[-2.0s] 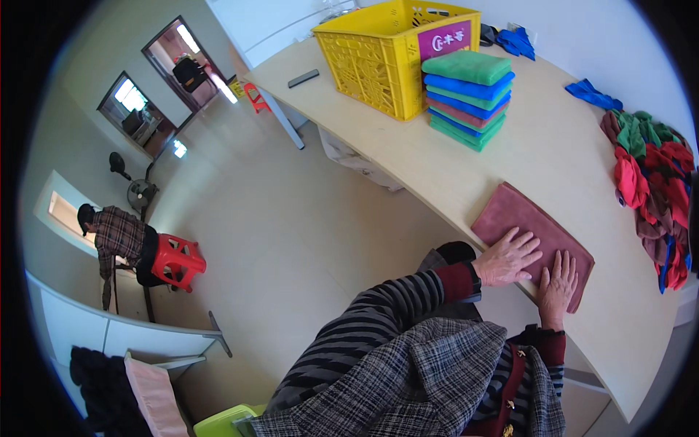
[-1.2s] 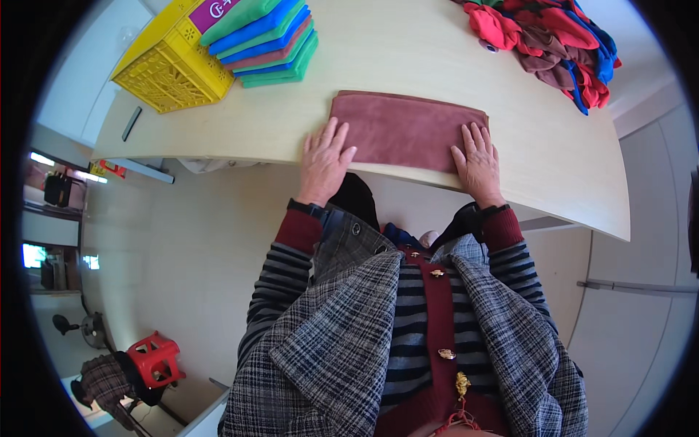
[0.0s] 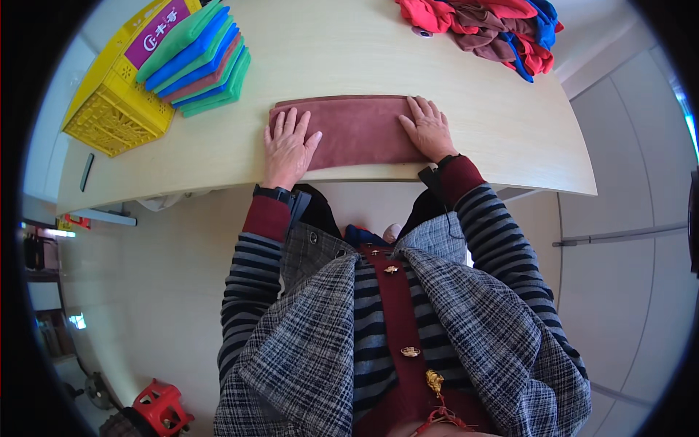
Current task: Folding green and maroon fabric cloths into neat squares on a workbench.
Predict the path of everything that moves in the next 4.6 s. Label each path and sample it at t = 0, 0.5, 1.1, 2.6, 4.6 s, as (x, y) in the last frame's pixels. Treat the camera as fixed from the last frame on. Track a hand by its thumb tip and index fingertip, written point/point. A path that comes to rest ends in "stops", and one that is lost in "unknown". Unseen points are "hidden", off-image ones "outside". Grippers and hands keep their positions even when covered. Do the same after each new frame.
maroon cloth: (354, 131) (354, 131) (354, 131) (354, 131) (394, 106)
left hand: (318, 136)/(306, 113) (322, 163)/(312, 138) (340, 157)/(332, 130) (305, 138)/(291, 116) (417, 95)/(406, 94)
right hand: (401, 119)/(412, 98) (405, 134)/(416, 112) (377, 150)/(385, 123) (408, 130)/(418, 109) (369, 170)/(370, 146)

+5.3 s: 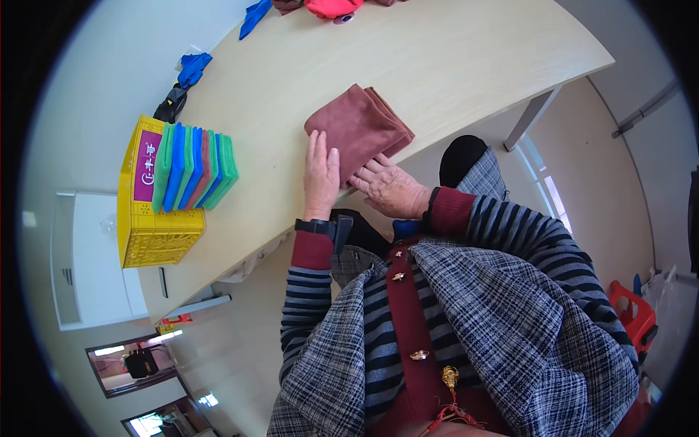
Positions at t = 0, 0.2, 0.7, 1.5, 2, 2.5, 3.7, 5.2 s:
maroon cloth: (358, 132) (357, 132) (360, 131) (358, 137) (355, 139) (361, 146) stops
right hand: (367, 200)/(350, 175) (371, 201)/(353, 177) (331, 164)/(326, 151) (350, 130)/(361, 98) (348, 133)/(357, 100) (349, 138)/(357, 107) (350, 140)/(357, 112) (347, 132)/(348, 105)

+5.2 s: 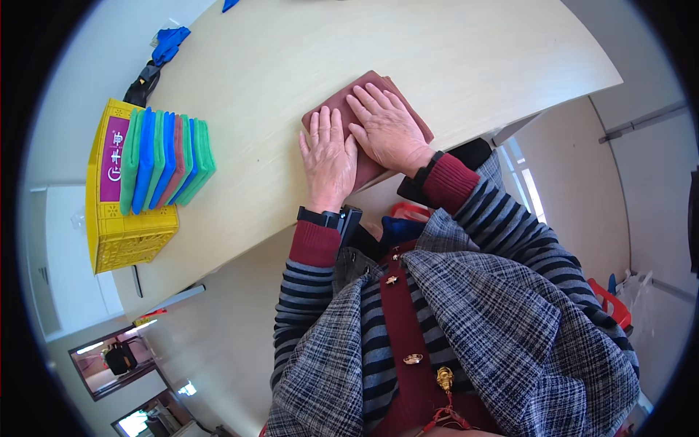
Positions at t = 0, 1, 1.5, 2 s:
left hand: (351, 135)/(333, 110) (357, 155)/(340, 133) (355, 162)/(338, 139) (354, 170)/(337, 147)
right hand: (350, 126)/(352, 96) (349, 139)/(342, 113) (362, 138)/(355, 112) (348, 152)/(340, 125)

